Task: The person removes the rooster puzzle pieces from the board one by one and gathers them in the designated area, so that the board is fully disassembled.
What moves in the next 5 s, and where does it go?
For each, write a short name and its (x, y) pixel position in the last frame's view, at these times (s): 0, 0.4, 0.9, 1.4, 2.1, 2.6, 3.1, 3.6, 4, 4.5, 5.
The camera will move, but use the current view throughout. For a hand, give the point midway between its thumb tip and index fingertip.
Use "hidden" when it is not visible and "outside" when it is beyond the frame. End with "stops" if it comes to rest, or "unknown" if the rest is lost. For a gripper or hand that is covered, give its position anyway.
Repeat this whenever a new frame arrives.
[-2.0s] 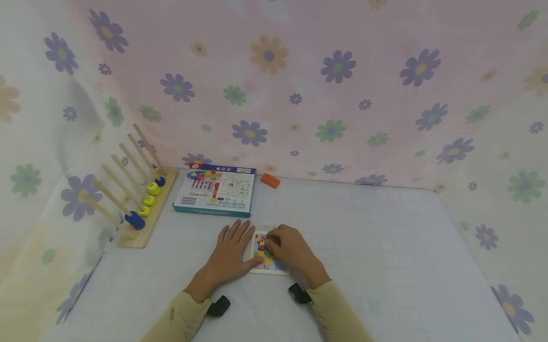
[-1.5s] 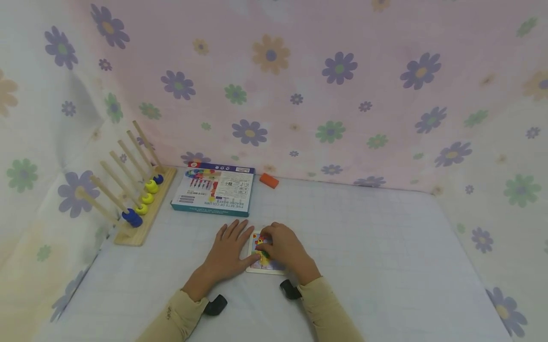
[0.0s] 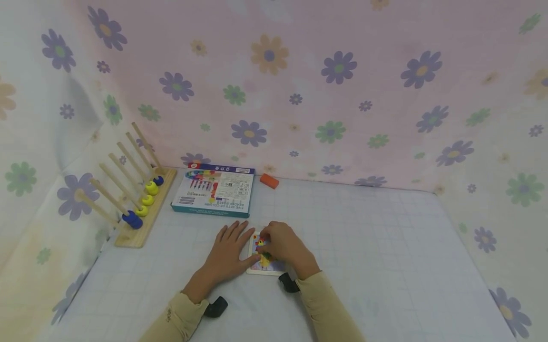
rooster head puzzle piece: (259, 239) (259, 239) (259, 238) (259, 238) (269, 227) (288, 204) (292, 190) stops
right hand: (264, 246) (264, 244) (262, 244) (262, 242) (276, 229) (295, 205) (298, 190) (299, 189) (302, 189) (297, 222) (277, 246)

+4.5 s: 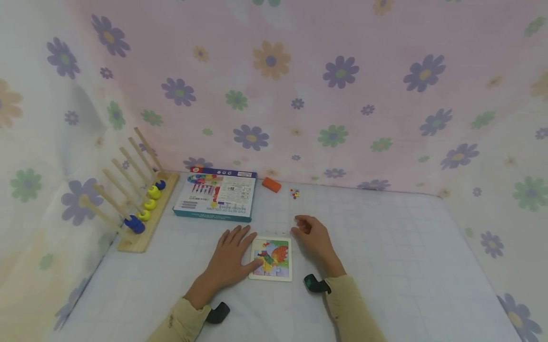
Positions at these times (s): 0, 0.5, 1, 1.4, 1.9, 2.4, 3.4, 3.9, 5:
light blue puzzle piece: (271, 245) (271, 245) (271, 245) (271, 244) (272, 244) (271, 244) (271, 245) (271, 245) (305, 209)
right hand: (299, 226) (279, 250) (277, 251) (277, 251) (277, 250) (277, 248) (276, 247) (276, 247) (312, 210)

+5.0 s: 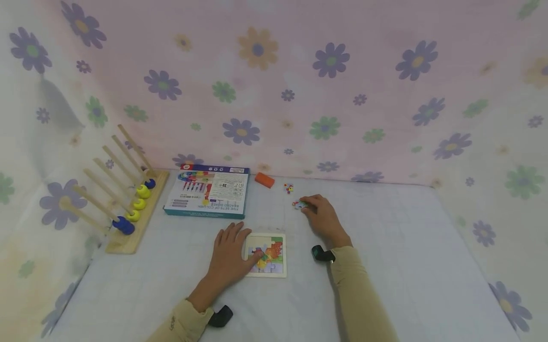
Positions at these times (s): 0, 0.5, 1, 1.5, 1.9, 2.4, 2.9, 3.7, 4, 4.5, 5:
light blue puzzle piece: (299, 204) (300, 189) stops
right hand: (306, 205) (309, 188) (308, 188) (312, 189) (310, 212) (286, 247) (284, 247) (283, 247) (284, 247) (283, 246) (278, 245)

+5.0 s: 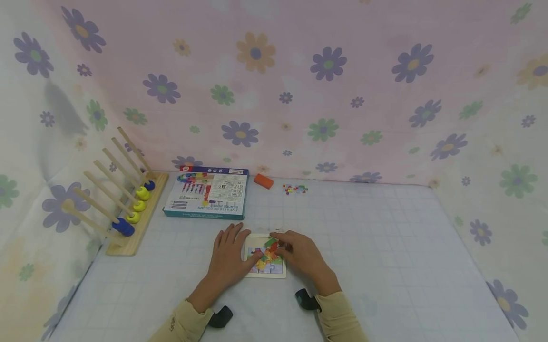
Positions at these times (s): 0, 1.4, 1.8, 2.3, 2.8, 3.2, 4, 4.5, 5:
green and orange puzzle piece: (272, 245) (271, 247) (270, 244) (281, 232) (303, 216) (315, 198) (315, 189) stops
right hand: (277, 245) (276, 245) (277, 243) (289, 231) (312, 215) (322, 198) (323, 189) stops

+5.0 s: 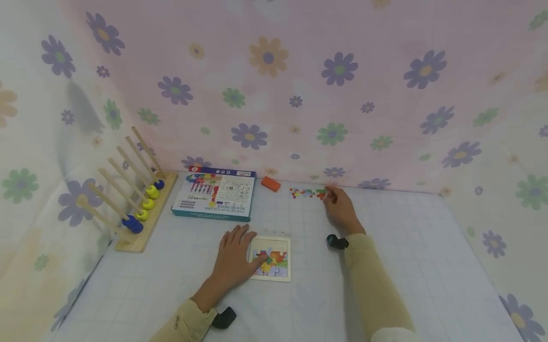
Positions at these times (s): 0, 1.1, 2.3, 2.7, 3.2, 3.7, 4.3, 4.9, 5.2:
purple and yellow puzzle piece: (259, 254) (259, 254) (260, 255) (260, 255) (260, 256) (260, 255) (260, 255) (268, 246) (287, 233)
right hand: (332, 193) (277, 249) (266, 261) (267, 259) (268, 257) (267, 257) (268, 253) (278, 243) (299, 231)

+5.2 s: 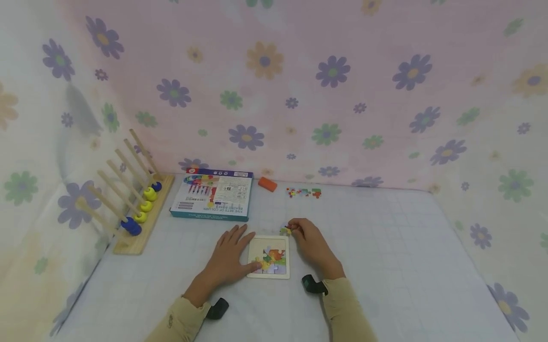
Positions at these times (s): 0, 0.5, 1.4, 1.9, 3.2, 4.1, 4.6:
purple and yellow puzzle piece: (285, 231) (292, 206) (293, 201) stops
right hand: (296, 229) (300, 205) (302, 201) (303, 201) (273, 254) stops

